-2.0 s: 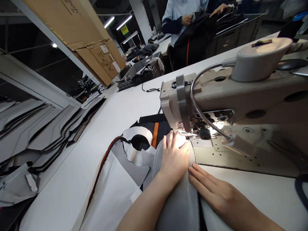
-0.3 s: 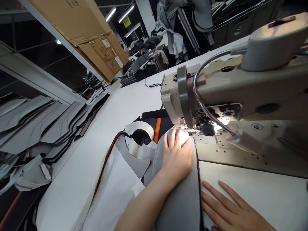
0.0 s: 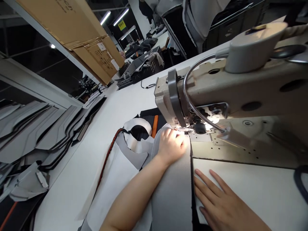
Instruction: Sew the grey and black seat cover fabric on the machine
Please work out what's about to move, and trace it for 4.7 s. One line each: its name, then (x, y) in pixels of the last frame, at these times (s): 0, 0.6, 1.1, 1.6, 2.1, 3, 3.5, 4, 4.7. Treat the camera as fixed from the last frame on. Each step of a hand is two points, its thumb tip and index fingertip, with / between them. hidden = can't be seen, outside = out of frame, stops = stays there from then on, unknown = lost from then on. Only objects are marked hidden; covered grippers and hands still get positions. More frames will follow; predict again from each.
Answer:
grey and black seat cover fabric: (147, 173) (145, 187) (147, 182) (149, 180) (148, 166) (148, 150) (138, 152) (140, 151) (152, 167)
left hand: (182, 139)/(183, 140) (187, 195)/(182, 154) (190, 194)/(186, 155) (177, 171)/(187, 150) (185, 163)/(186, 139) (181, 150)/(184, 142) (152, 176)/(158, 157) (138, 178)/(146, 165) (185, 191)/(181, 169)
right hand: (198, 206)/(189, 188) (196, 224)/(184, 218) outside (197, 226)/(182, 216) (189, 193)/(179, 184) (190, 171)/(187, 171) unknown

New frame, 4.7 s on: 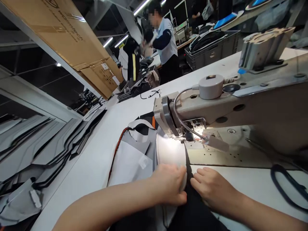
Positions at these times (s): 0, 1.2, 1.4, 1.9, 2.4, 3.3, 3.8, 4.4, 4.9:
grey and black seat cover fabric: (154, 175) (156, 171) (154, 172) (153, 161) (158, 168) (157, 169) (157, 169) (152, 166) (147, 173)
left hand: (184, 195)/(180, 175) (178, 172)/(183, 156) (183, 176)/(186, 158) (178, 161)/(183, 147) (174, 170)/(181, 154) (178, 158)/(183, 146) (169, 163)/(179, 149) (179, 156)/(185, 145) (151, 161)/(158, 152)
right hand: (197, 183)/(200, 192) (189, 186)/(181, 181) (193, 186)/(184, 181) (191, 173)/(180, 167) (195, 181)/(181, 176) (202, 167)/(185, 161) (206, 172)/(187, 170) (195, 164)/(182, 162) (183, 163)/(170, 161)

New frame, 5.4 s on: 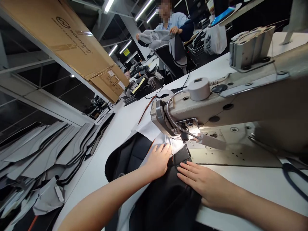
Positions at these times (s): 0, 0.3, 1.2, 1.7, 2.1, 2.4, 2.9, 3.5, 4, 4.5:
grey and black seat cover fabric: (149, 172) (153, 165) (143, 154) (141, 150) (134, 151) (135, 150) (140, 150) (148, 173) (150, 166) (150, 165)
left hand: (167, 161)/(172, 147) (173, 152)/(172, 155) (176, 156)/(180, 151) (168, 158)/(170, 158) (170, 154)/(160, 155) (170, 151)/(162, 153) (170, 151)/(163, 153) (176, 153)/(171, 158) (179, 148)/(172, 151) (183, 151)/(186, 156)
right hand: (199, 192)/(177, 176) (194, 182)/(179, 171) (180, 165)/(175, 158) (177, 159)/(174, 157) (179, 154)/(180, 157) (181, 149)/(183, 153) (185, 156)/(181, 154) (195, 175)/(183, 156) (196, 163)/(184, 150) (194, 164)/(184, 154)

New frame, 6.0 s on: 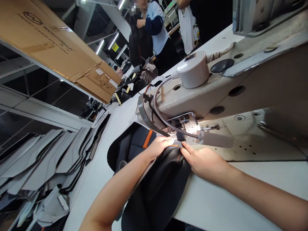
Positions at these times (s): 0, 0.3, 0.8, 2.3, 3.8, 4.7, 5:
grey and black seat cover fabric: (149, 173) (150, 173) (150, 172) (147, 171) (144, 167) (144, 169) (145, 167)
left hand: (176, 142)/(177, 144) (176, 142)/(178, 143) (181, 151)/(186, 153) (181, 148)/(185, 153) unknown
right hand: (196, 159)/(184, 149) (196, 160)/(182, 148) (191, 159)/(183, 152) (197, 156)/(188, 151) (181, 174)/(174, 173) (188, 182)/(180, 183) (186, 181)/(178, 176)

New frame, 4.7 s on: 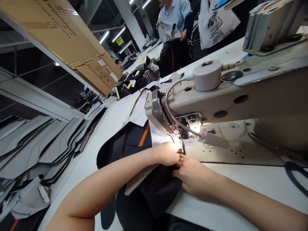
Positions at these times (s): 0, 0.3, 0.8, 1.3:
left hand: (176, 156)/(179, 155) (175, 161)/(181, 148) (175, 158)/(179, 156) (176, 152)/(181, 150)
right hand: (182, 179)/(174, 179) (180, 179)/(172, 173) (180, 184)/(170, 174) (177, 178)/(168, 168)

